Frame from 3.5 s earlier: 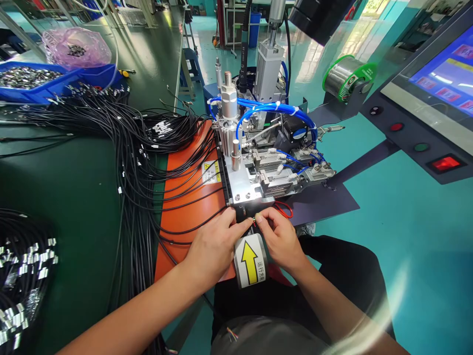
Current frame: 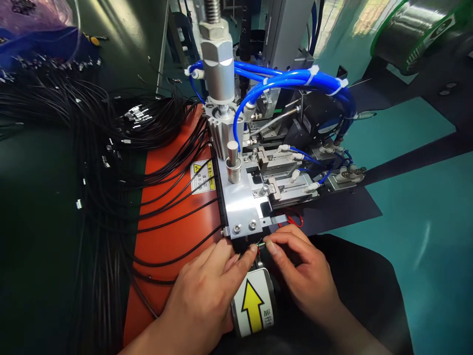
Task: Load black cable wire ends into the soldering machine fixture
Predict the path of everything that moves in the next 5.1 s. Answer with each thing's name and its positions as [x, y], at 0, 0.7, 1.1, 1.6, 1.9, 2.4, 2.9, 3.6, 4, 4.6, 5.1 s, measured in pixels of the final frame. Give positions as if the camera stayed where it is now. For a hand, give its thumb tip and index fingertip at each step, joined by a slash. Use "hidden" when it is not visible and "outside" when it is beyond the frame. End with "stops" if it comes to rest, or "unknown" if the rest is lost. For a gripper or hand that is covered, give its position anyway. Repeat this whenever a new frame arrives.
left hand: [234, 274]/[256, 247] [231, 270]/[257, 248] [231, 271]/[257, 250] [235, 272]/[255, 248] [232, 268]/[255, 248] [237, 267]/[256, 247] [237, 267]/[256, 248] [237, 265]/[256, 247] stops

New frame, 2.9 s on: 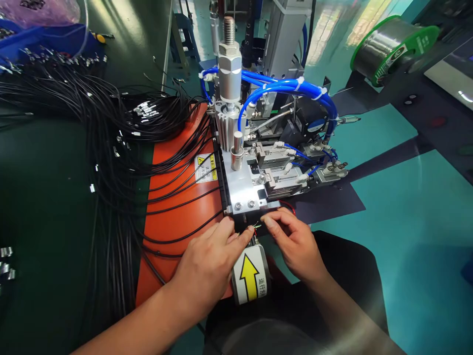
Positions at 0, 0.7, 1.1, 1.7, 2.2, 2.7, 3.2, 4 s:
left hand: [236, 244]/[253, 228] [236, 243]/[252, 228] [236, 242]/[253, 228] [233, 242]/[252, 228] [233, 241]/[252, 227] [234, 241]/[252, 226] [236, 242]/[254, 227] [246, 244]/[250, 240]
right hand: [266, 221]/[262, 227] [264, 228]/[261, 231] [268, 227]/[261, 229] [266, 227]/[261, 230] [267, 226]/[260, 228] [268, 228]/[258, 227] [265, 225]/[260, 232] [273, 232]/[266, 234]

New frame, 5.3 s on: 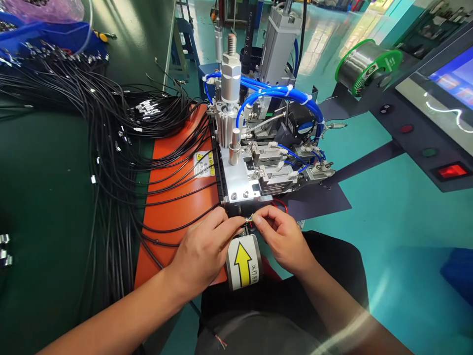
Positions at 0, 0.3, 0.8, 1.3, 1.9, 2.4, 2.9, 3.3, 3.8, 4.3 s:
left hand: [236, 231]/[245, 223] [233, 230]/[245, 223] [232, 229]/[244, 223] [232, 228]/[244, 223] [231, 228]/[244, 223] [232, 228]/[243, 224] [230, 230]/[241, 224] [220, 244]/[241, 224] [226, 235]/[242, 224] [227, 235]/[242, 225]
right hand: [256, 216]/[255, 224] [254, 216]/[253, 223] [255, 216]/[253, 223] [255, 215]/[253, 223] [255, 216]/[252, 222] [254, 216]/[252, 223] [255, 217]/[252, 223] [257, 221]/[252, 226] [251, 226]/[252, 233] [256, 222]/[256, 230]

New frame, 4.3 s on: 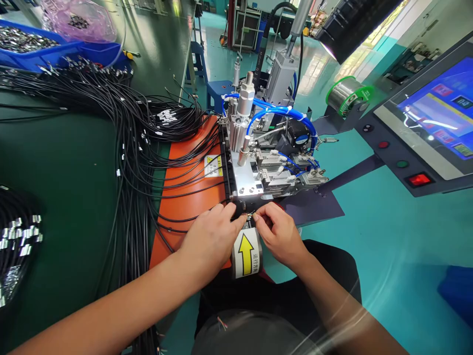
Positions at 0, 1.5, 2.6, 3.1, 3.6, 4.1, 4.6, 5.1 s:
black cable with colored wire ends: [249, 216] [249, 216] [223, 202] stops
black cable with colored wire ends: [220, 320] [220, 320] [220, 320] [238, 269] [252, 229] [251, 225] [250, 216] [252, 215]
left hand: [233, 226]/[246, 219] [228, 227]/[244, 219] [219, 240]/[231, 228] [234, 245]/[247, 228] [251, 231]/[255, 231] [249, 230]/[251, 229] [249, 226]/[249, 229] [249, 225]/[248, 230]
right hand: [259, 216]/[258, 223] [255, 210]/[256, 220] [262, 232]/[259, 238] [229, 294]/[224, 307] [261, 230]/[257, 230] [271, 233]/[272, 218] [269, 228]/[266, 216] [265, 223]/[261, 215]

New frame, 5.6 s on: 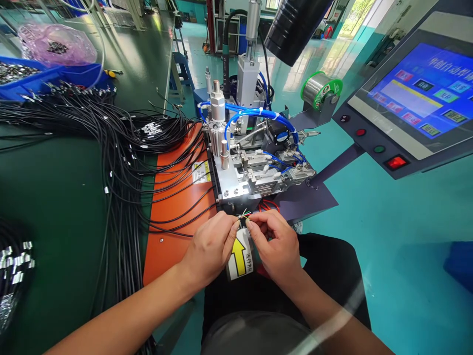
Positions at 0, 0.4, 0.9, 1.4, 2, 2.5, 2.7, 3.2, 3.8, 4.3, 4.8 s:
right hand: [253, 225]/[248, 224] [255, 218]/[249, 220] [256, 222]/[252, 217] [251, 222]/[248, 224] [252, 224]/[247, 224] [247, 228]/[239, 226] [247, 226]/[241, 226] [252, 210]/[249, 223] [246, 222]/[247, 223] [245, 221]/[249, 224] [243, 216]/[244, 220]

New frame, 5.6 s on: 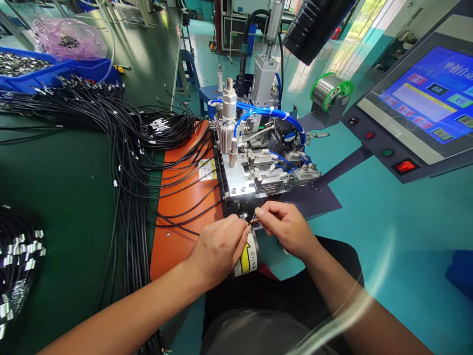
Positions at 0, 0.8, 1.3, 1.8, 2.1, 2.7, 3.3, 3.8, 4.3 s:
black cable with colored wire ends: [251, 222] [246, 214] stops
left hand: [247, 232]/[243, 237] [237, 221]/[246, 217] [235, 222]/[244, 217] [235, 221]/[244, 217] [235, 221]/[244, 217] stops
right hand: [258, 211]/[262, 227] [254, 209]/[253, 218] [253, 210]/[252, 217] stops

